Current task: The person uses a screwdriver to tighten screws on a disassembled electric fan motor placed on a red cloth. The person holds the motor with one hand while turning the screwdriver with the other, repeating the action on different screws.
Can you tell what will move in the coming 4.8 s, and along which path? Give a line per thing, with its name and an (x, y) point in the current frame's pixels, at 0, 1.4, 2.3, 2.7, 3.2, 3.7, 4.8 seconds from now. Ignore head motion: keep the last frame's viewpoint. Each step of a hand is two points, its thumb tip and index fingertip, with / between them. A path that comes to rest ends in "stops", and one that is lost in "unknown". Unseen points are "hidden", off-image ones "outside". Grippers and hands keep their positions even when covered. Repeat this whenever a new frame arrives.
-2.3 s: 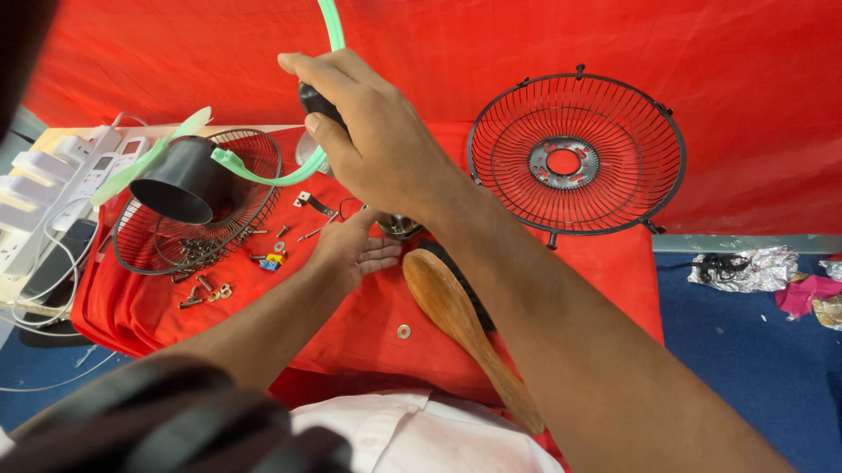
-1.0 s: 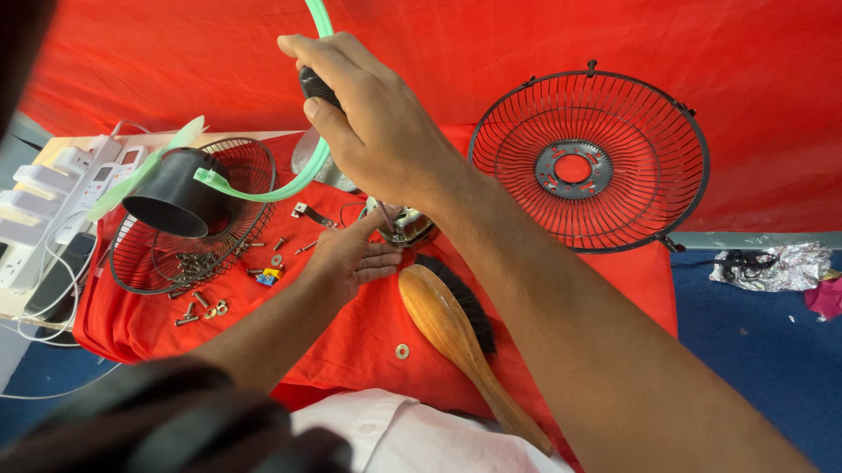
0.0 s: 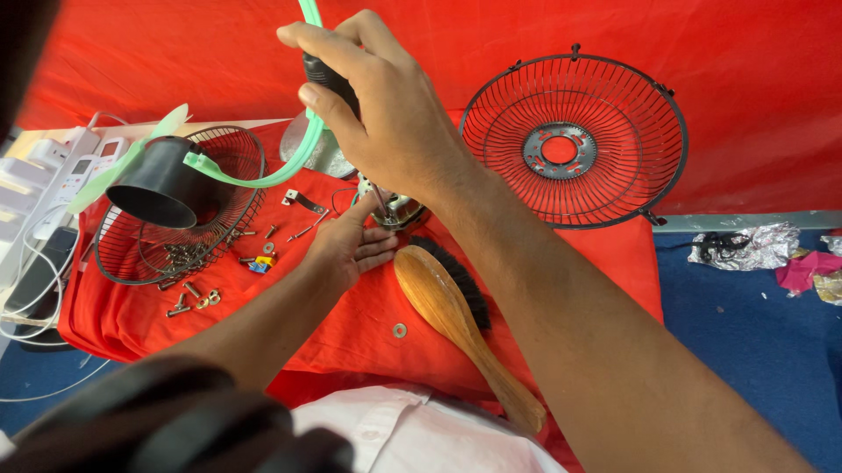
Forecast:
black-handled screwdriver: (331, 83) (325, 98) (325, 79) (345, 98) (332, 100) (331, 86) (319, 85)
right hand: (307, 93)/(288, 33) (305, 112)/(278, 47) (329, 88)/(303, 32) (314, 103)/(313, 57) (302, 112)/(303, 62) (315, 89)/(294, 39) (306, 92)/(290, 45)

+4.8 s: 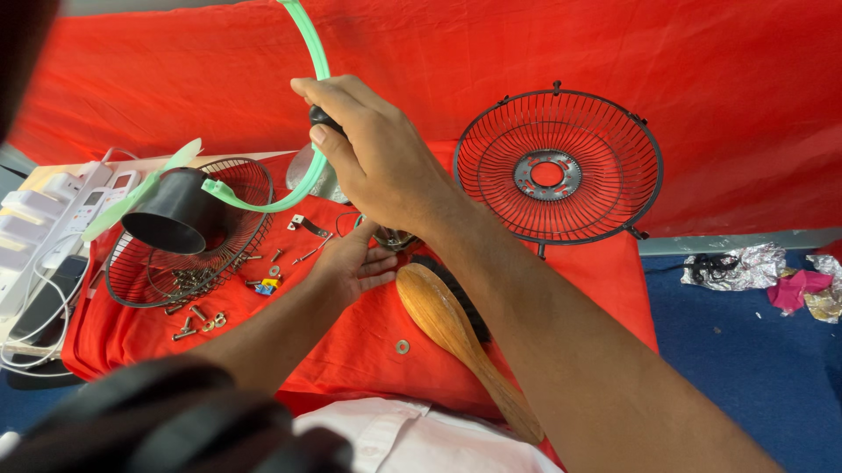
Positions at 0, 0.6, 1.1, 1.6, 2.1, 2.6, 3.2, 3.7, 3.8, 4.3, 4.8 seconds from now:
black-handled screwdriver: (325, 120) (336, 120) (339, 118) (341, 142) (342, 145) (344, 142) (344, 147) (338, 150) stops
right hand: (314, 127)/(299, 86) (328, 129)/(306, 72) (334, 128)/(317, 69) (313, 155)/(310, 109) (308, 160)/(305, 112) (324, 151)/(306, 104) (319, 165)/(311, 114) (322, 172)/(298, 117) (320, 169)/(302, 113) (310, 167)/(297, 123) (311, 157)/(294, 112)

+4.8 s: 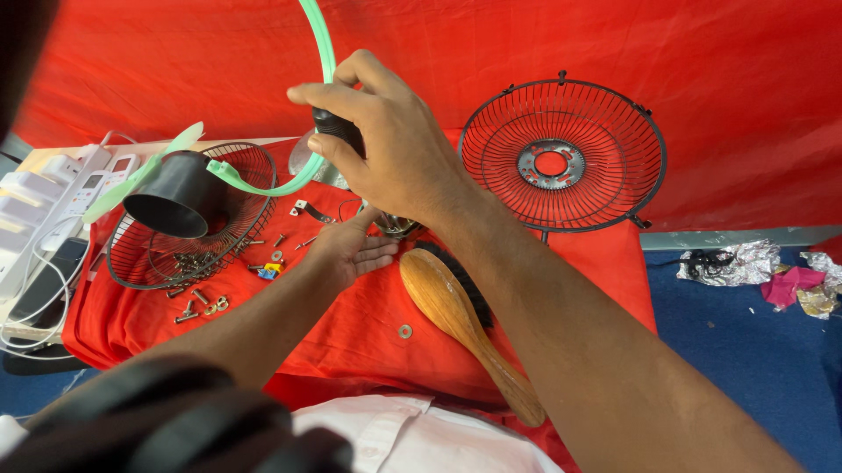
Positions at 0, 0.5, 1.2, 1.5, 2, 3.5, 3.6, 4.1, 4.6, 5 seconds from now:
black-handled screwdriver: (338, 129) (335, 120) (339, 127) (332, 122) (339, 125) (328, 113) (337, 123) (334, 126) (324, 112) (327, 110)
right hand: (312, 141)/(296, 93) (332, 123)/(297, 74) (317, 139)/(302, 85) (319, 131)/(290, 76) (317, 134)/(295, 92) (327, 118)/(298, 74) (321, 133)/(296, 89) (306, 134)/(290, 90) (322, 120)/(294, 65) (326, 119)/(300, 67)

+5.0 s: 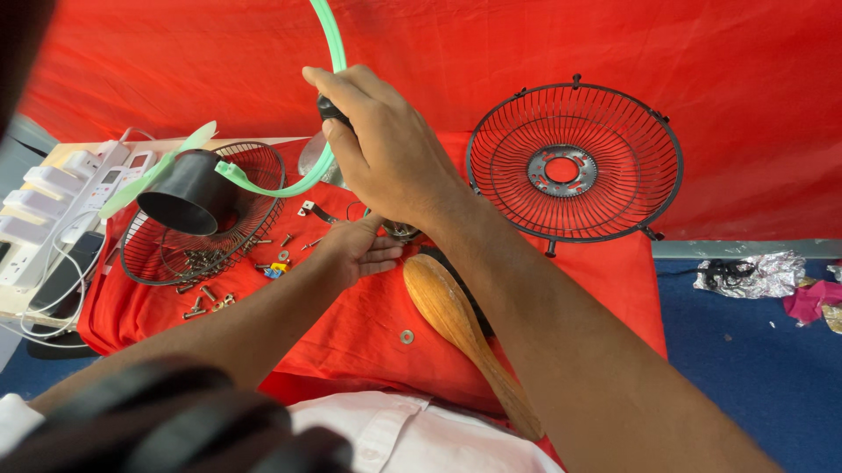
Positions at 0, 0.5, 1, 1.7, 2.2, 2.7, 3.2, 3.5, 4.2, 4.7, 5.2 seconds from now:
black-handled screwdriver: (331, 112) (328, 104) (346, 125) (340, 131) (338, 109) (337, 100) (348, 118) (352, 106) (354, 115) (350, 102) (343, 110)
right hand: (330, 120)/(306, 68) (321, 110)/(307, 72) (314, 131)/(317, 95) (311, 144)/(307, 101) (334, 121)/(311, 78) (327, 96)/(309, 68) (319, 123)/(328, 102) (335, 105)/(321, 80) (325, 110)/(315, 82) (342, 102)/(322, 60) (332, 112)/(312, 73)

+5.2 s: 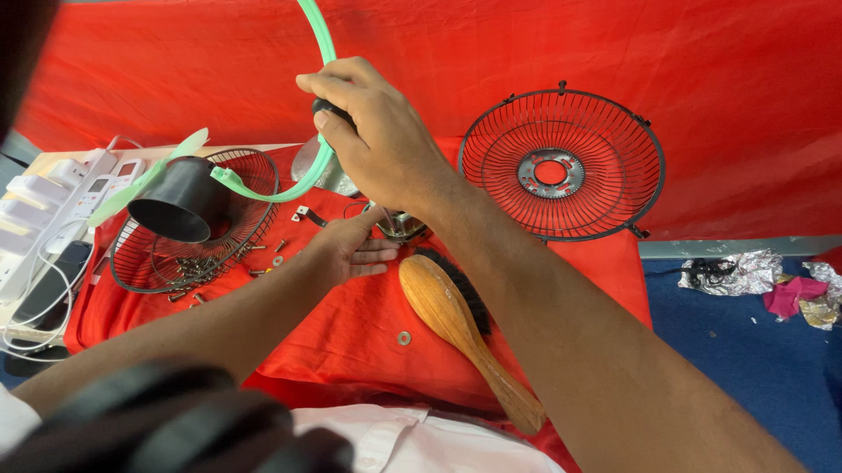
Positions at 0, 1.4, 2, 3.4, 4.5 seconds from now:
left hand: (392, 207)/(394, 231) (381, 197)/(382, 230) (382, 198)/(393, 231) (381, 193)/(392, 229) (383, 203)/(393, 231)
right hand: (321, 114)/(300, 76) (321, 123)/(306, 88) (339, 106)/(324, 63) (329, 110)/(314, 72) (328, 112)/(313, 64)

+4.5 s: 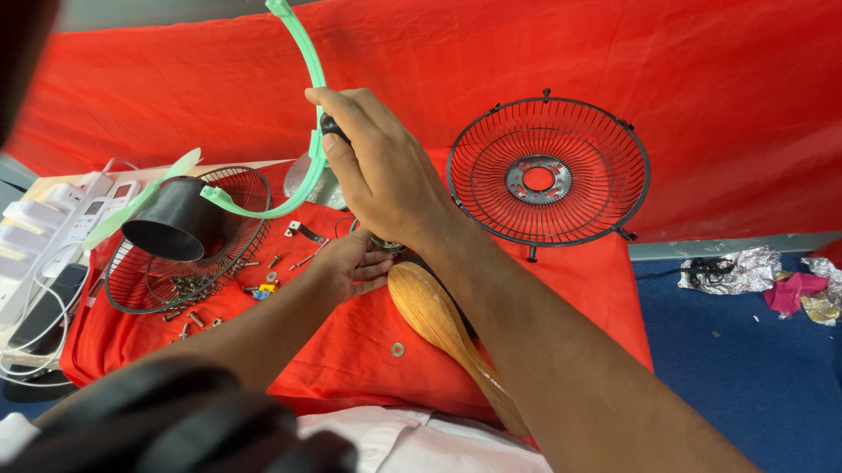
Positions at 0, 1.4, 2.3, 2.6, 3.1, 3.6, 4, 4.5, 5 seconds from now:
black-handled screwdriver: (331, 127) (334, 121) (335, 135) (341, 155) (344, 138) (339, 143) (361, 139) (358, 136) (348, 136)
metal fan motor: (385, 243) (387, 243) (396, 232) (386, 240) (395, 230) (400, 223) stops
right hand: (327, 135)/(311, 90) (326, 124)/(314, 86) (317, 144)/(295, 103) (310, 155)/(307, 124) (320, 151)/(304, 102) (331, 161)/(305, 123) (329, 146)/(330, 103) (329, 151)/(328, 106) (329, 152)/(303, 101)

